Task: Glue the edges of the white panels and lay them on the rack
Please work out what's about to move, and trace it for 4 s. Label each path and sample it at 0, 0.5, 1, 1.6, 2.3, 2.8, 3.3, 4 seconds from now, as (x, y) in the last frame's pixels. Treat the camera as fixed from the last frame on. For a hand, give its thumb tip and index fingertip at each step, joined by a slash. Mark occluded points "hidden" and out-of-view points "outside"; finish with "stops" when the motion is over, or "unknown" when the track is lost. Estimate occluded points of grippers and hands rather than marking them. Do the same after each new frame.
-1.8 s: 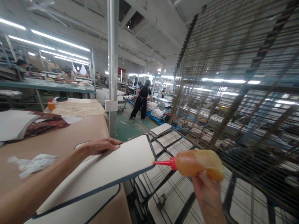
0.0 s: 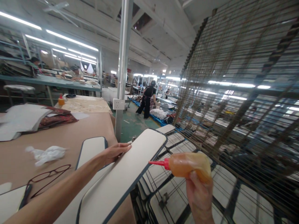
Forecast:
glue bottle with red nozzle: (187, 165) (185, 168) (184, 172) (178, 176) (173, 177) (178, 146) (177, 155) (177, 167)
white panel with dark border: (128, 169) (130, 169) (133, 165) (137, 157) (135, 153) (139, 158) (145, 153) (150, 162)
left hand: (133, 147)/(136, 149) (137, 144)/(138, 147) (139, 140)/(139, 143) (141, 136)/(140, 139) (139, 134)/(137, 137) (143, 136)/(141, 140) (143, 142)/(148, 137) (152, 149)/(156, 142)
right hand: (191, 168)/(197, 159) (189, 172)/(194, 161) (188, 175)/(193, 164) (182, 180)/(188, 167) (177, 182)/(182, 168) (182, 148)/(188, 143) unknown

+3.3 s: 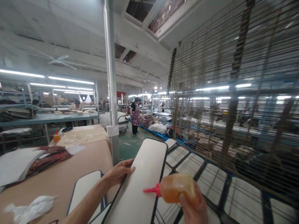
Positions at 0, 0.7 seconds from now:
glue bottle with red nozzle: (177, 181) (180, 196)
white panel with dark border: (142, 185) (148, 197)
left hand: (137, 171)/(143, 163) (147, 179)/(152, 168)

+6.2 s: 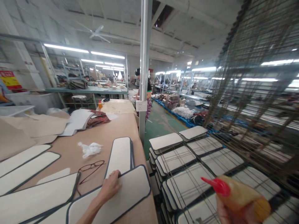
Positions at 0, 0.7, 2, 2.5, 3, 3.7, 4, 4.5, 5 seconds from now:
glue bottle with red nozzle: (238, 196) (229, 171) outside (284, 211) (273, 204) (257, 209) (256, 215) (250, 214) (252, 215)
white panel with dark border: (112, 199) (123, 185) outside (125, 223) (120, 206) (112, 204) (111, 201) (111, 193) (115, 182)
left hand: (118, 184)/(122, 175) (137, 171)/(145, 170) (150, 208)/(161, 193) (144, 183)/(151, 179) (139, 168)/(139, 171) (134, 167)/(137, 172) (132, 165)/(136, 171) (131, 161)/(135, 167) (131, 155)/(132, 162)
right hand: (246, 197)/(234, 187) (243, 178)/(236, 149) unknown

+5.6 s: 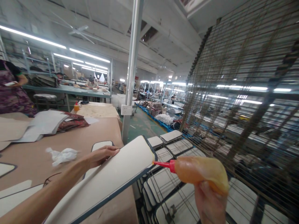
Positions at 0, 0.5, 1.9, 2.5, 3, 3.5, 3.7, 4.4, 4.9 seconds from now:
glue bottle with red nozzle: (198, 172) (193, 168) (180, 168) (180, 171) (177, 173) (174, 174) (173, 175) (172, 179) (185, 155)
white panel with dark border: (111, 176) (122, 177) (122, 178) (128, 173) (129, 167) (128, 160) (126, 157) (129, 150) (129, 158)
left hand: (121, 152)/(120, 157) (124, 156)/(121, 160) (128, 148)/(129, 150) (133, 143)/(131, 147) (132, 140)/(130, 144) (128, 138)/(128, 141) (125, 137)/(126, 139) (118, 139)/(120, 139) (120, 139)/(121, 141)
right hand: (201, 177)/(209, 164) (195, 170)/(204, 160) (183, 170)/(189, 156) (184, 174)/(189, 159) (182, 176)/(185, 160) (178, 179)/(182, 162) (178, 180)/(181, 164) (172, 185)/(183, 173) (190, 158)/(196, 149)

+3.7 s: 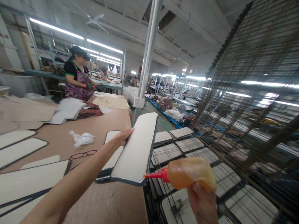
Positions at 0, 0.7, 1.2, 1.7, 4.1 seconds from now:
glue bottle with red nozzle: (188, 173) (185, 176) (205, 156) (195, 149) (174, 171)
white panel with dark border: (137, 148) (140, 141) (141, 149) (139, 158) (143, 151)
left hand: (137, 129)/(138, 131) (130, 130)/(133, 130) (133, 130)/(134, 132) (139, 130)/(139, 133) (150, 137)/(151, 137)
right hand: (194, 179)/(197, 163) (186, 183)/(198, 172) (213, 159)/(218, 150) (200, 152)/(205, 141) (185, 174)/(175, 169)

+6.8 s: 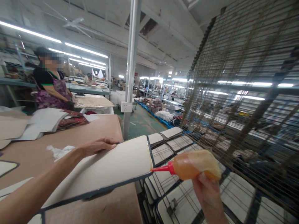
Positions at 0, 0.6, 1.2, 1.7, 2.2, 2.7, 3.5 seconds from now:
glue bottle with red nozzle: (194, 166) (193, 162) (186, 161) (181, 164) (178, 168) (174, 172) (174, 171)
white panel with dark border: (107, 169) (121, 171) (124, 172) (126, 171) (129, 169) (130, 162) (130, 155)
left hand: (117, 147)/(121, 152) (125, 152)/(126, 155) (126, 152)/(127, 157) (129, 148)/(130, 152) (130, 145)/(131, 148) (131, 141)/(131, 143) (129, 137)/(128, 140)
right hand: (199, 168)/(204, 153) (197, 165)/(206, 157) (190, 164)/(197, 156) (184, 167)/(191, 157) (181, 170)/(187, 158) (177, 175)/(184, 160) (177, 173)/(181, 161)

